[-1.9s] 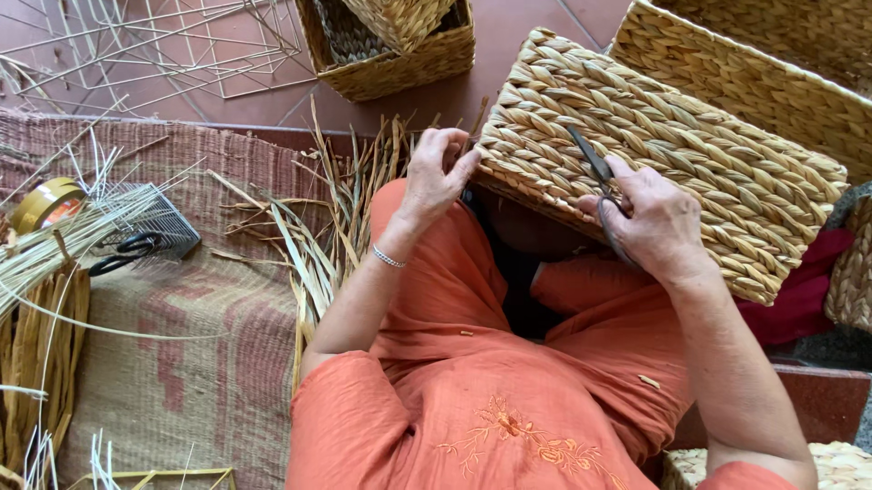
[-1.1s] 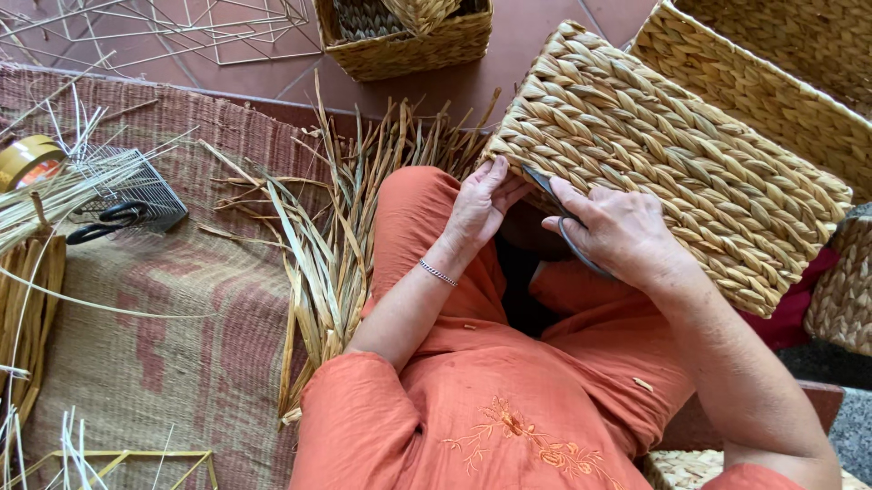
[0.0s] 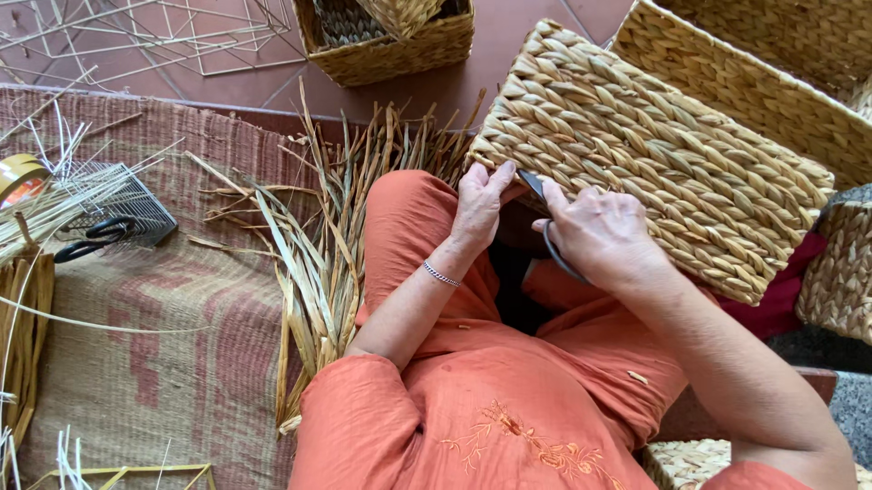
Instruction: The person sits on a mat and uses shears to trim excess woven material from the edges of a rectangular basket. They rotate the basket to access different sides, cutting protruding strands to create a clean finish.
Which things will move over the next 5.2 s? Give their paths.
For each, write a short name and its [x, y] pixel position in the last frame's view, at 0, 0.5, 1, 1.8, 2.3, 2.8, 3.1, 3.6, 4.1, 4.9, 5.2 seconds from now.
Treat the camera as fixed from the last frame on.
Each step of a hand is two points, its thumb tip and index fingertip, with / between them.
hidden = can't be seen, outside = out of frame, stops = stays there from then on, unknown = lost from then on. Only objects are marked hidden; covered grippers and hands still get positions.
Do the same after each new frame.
rectangular woven basket: [651, 161] [651, 162] [656, 163] [653, 162] [654, 156] [677, 173] [688, 175] [659, 175] [675, 172] [678, 184] [670, 178]
large dark metal shears: [553, 212] [573, 222] [571, 188] [554, 185] [706, 184] [782, 260] [768, 270] [618, 310] [661, 280] [660, 270] [657, 266]
left hand: [508, 165]/[512, 155] [506, 163]/[511, 152] [511, 166]/[514, 152] [509, 166]/[516, 152] [502, 144]/[507, 129] [506, 144]/[516, 130] [507, 168]/[522, 135] [511, 143]/[533, 135] [548, 230]/[548, 226] [611, 219]/[619, 215] [603, 217]/[611, 214]
right hand: [536, 229]/[554, 191] [552, 238]/[559, 184] [564, 214]/[561, 165] [541, 203]/[546, 155] [684, 178]/[716, 148] [763, 256]/[788, 233] [751, 269]/[774, 237] [602, 330]/[604, 284] [635, 295]/[673, 253] [633, 287]/[662, 244] [633, 287]/[666, 245]

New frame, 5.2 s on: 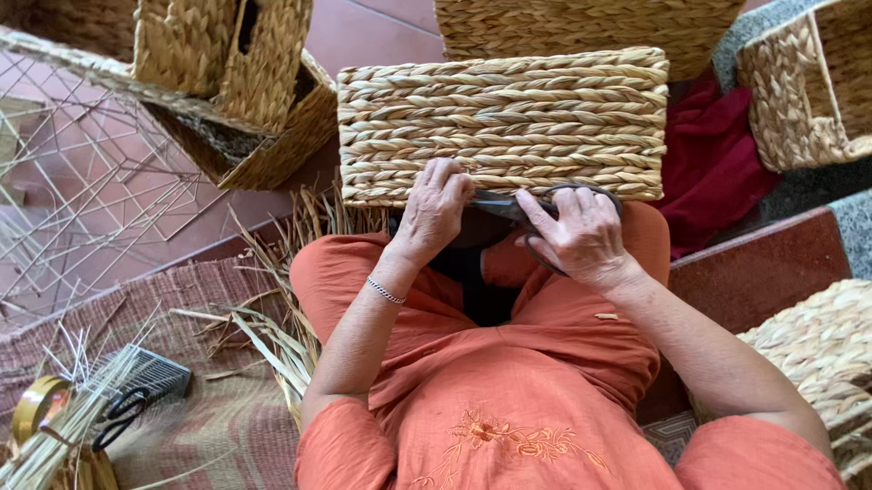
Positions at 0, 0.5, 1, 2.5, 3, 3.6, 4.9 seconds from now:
rectangular woven basket: [501, 129] [511, 128] [507, 129] [510, 130] [514, 126] [519, 130] [525, 122]
large dark metal shears: [529, 212] [538, 211] [519, 215] [523, 220] [593, 226] [537, 249] [604, 258]
left hand: [465, 193]/[466, 188] [469, 187]/[463, 181] [466, 185]/[459, 179] [444, 182]/[442, 171] [474, 164]/[475, 156] [465, 191]/[462, 189] [537, 208]/[541, 201]
right hand: [526, 239]/[519, 192] [528, 236]/[530, 189] [508, 232]/[509, 188] [515, 241]/[521, 193] [575, 245]/[597, 190] [531, 246]/[506, 237] [621, 269]/[576, 235]

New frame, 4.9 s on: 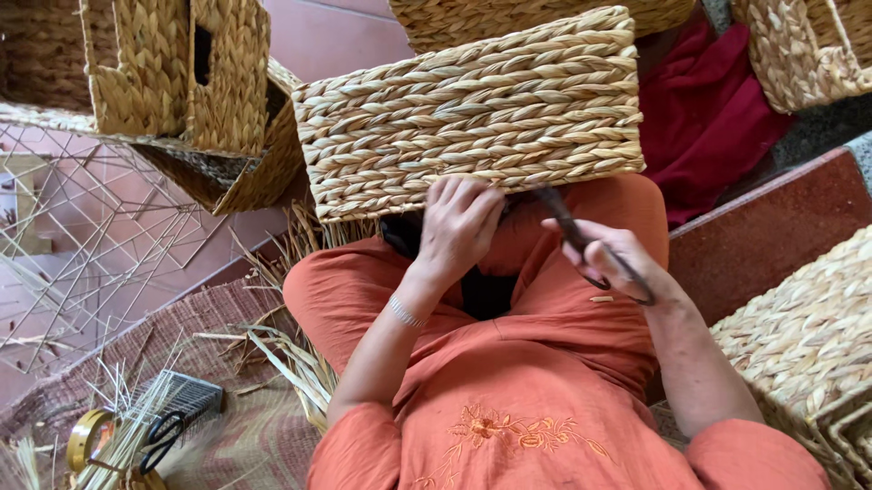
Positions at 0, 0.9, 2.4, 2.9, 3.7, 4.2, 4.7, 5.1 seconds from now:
rectangular woven basket: [470, 117] [470, 118] [476, 115] [469, 115] [465, 127] [479, 140] [500, 131] [510, 142]
large dark metal shears: [579, 242] [595, 231] [590, 205] [565, 205] [622, 188] [652, 73] [707, 75] [716, 108]
left hand: [500, 203]/[500, 196] [526, 158]/[523, 156] [521, 152]/[524, 128] [513, 149]/[511, 146] [477, 226]/[485, 208] [320, 150]/[310, 145] [367, 223]/[338, 202] [369, 234]/[338, 218]
right hand: [594, 253]/[550, 221] [619, 225]/[564, 215] [569, 229]/[599, 174] [547, 232]/[565, 175] [581, 188]/[610, 140] [626, 76]/[648, 57] [676, 88]/[698, 57] [682, 119]/[708, 95]

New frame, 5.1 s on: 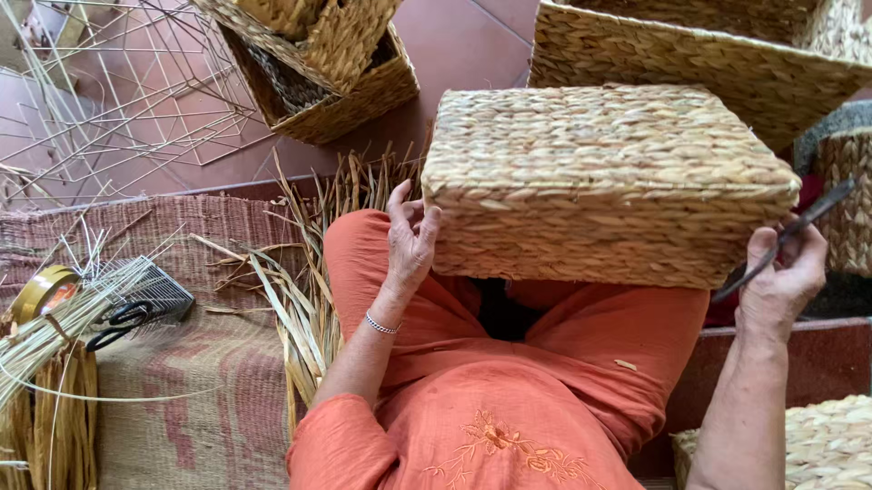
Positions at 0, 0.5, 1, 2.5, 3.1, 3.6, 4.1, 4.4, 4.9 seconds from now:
rectangular woven basket: [604, 184] [598, 180] [596, 177] [563, 174] [564, 175] [566, 175] [567, 182] [595, 185] [595, 191]
large dark metal shears: [790, 234] [799, 235] [785, 225] [502, 178] [497, 183] [480, 182] [542, 131] [515, 163] [509, 181]
left hand: [436, 209]/[407, 181] [430, 222]/[417, 192] [430, 194]/[421, 173] [433, 185]/[424, 155] [436, 184]/[428, 156] [437, 184]/[430, 158] [434, 190]/[426, 163] [414, 186]/[422, 169] [438, 199]/[460, 197]
right hand: [760, 231]/[784, 221] [775, 236]/[791, 226] [757, 220]/[790, 204] [492, 210]/[486, 151] [489, 205]/[475, 152] [466, 217]/[459, 150] [501, 154]/[534, 119] [507, 182]/[518, 146] [498, 199]/[512, 165]

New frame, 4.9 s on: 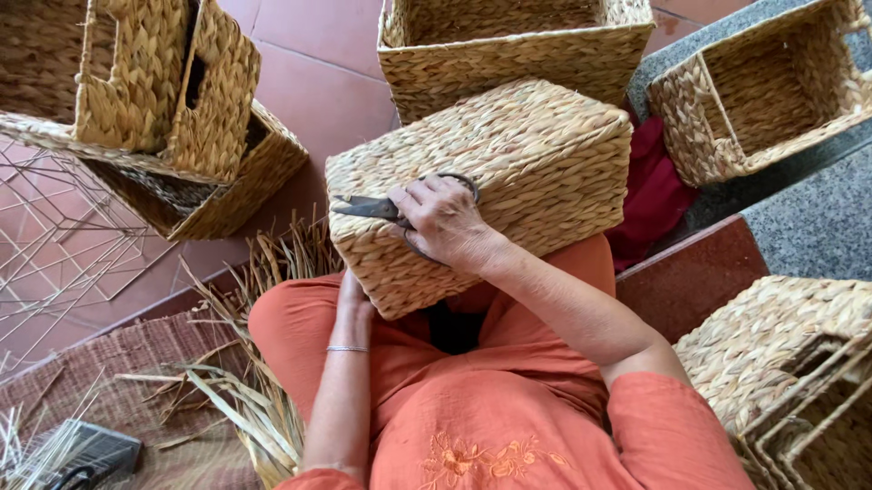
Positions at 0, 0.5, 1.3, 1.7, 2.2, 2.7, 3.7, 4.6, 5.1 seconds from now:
rectangular woven basket: [484, 191] [482, 185] [411, 189] [456, 179] [457, 136] [462, 138] [463, 146] [472, 156] [473, 157]
large dark metal shears: [398, 211] [412, 199] [563, 157] [605, 137] [601, 147] [602, 148] [578, 164] [577, 154] [592, 151]
left hand: [356, 244]/[377, 235] [357, 256]/[382, 237] [396, 267]/[390, 246] [485, 273]/[462, 240] [487, 212]/[482, 181] [437, 124]/[443, 106] [467, 128]/[468, 120] [344, 158]/[336, 142] [340, 168]/[337, 155]
right hand: [396, 230]/[395, 197] [393, 217]/[417, 175] [544, 161]/[544, 139] [595, 135]/[587, 129] [565, 150]/[593, 118] [570, 143]/[584, 124] [542, 203]/[550, 124] [546, 196]/[567, 116] [560, 187]/[582, 122]

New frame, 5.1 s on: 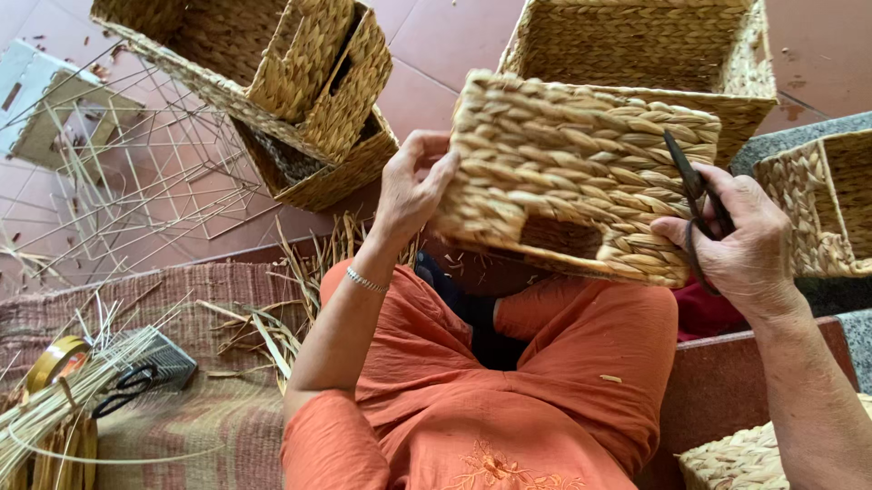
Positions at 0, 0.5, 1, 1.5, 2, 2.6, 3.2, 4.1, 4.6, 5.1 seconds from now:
rectangular woven basket: [575, 177] [570, 178] [566, 179] [572, 178] [556, 168] [558, 165] [560, 159] [565, 154] [554, 161] [562, 158]
large dark metal shears: [695, 201] [680, 198] [631, 176] [599, 166] [661, 169] [707, 202] [685, 220] [690, 224] [686, 222] [696, 215]
left hand: [454, 154]/[453, 144] [550, 125]/[546, 108] [534, 112]/[529, 112] [545, 111]/[537, 108] [464, 243]/[475, 238] [443, 215]/[438, 185] [574, 251]/[582, 237] [603, 229]/[601, 224] [627, 242]/[613, 236] [438, 219]/[469, 197]
right hand: [651, 227]/[692, 172] [641, 221]/[676, 160] [603, 216]/[634, 143] [570, 194]/[598, 127] [624, 191]/[655, 137] [672, 214]/[692, 179] [658, 230]/[683, 183] [662, 231]/[684, 183] [661, 235]/[683, 194] [670, 230]/[692, 197]

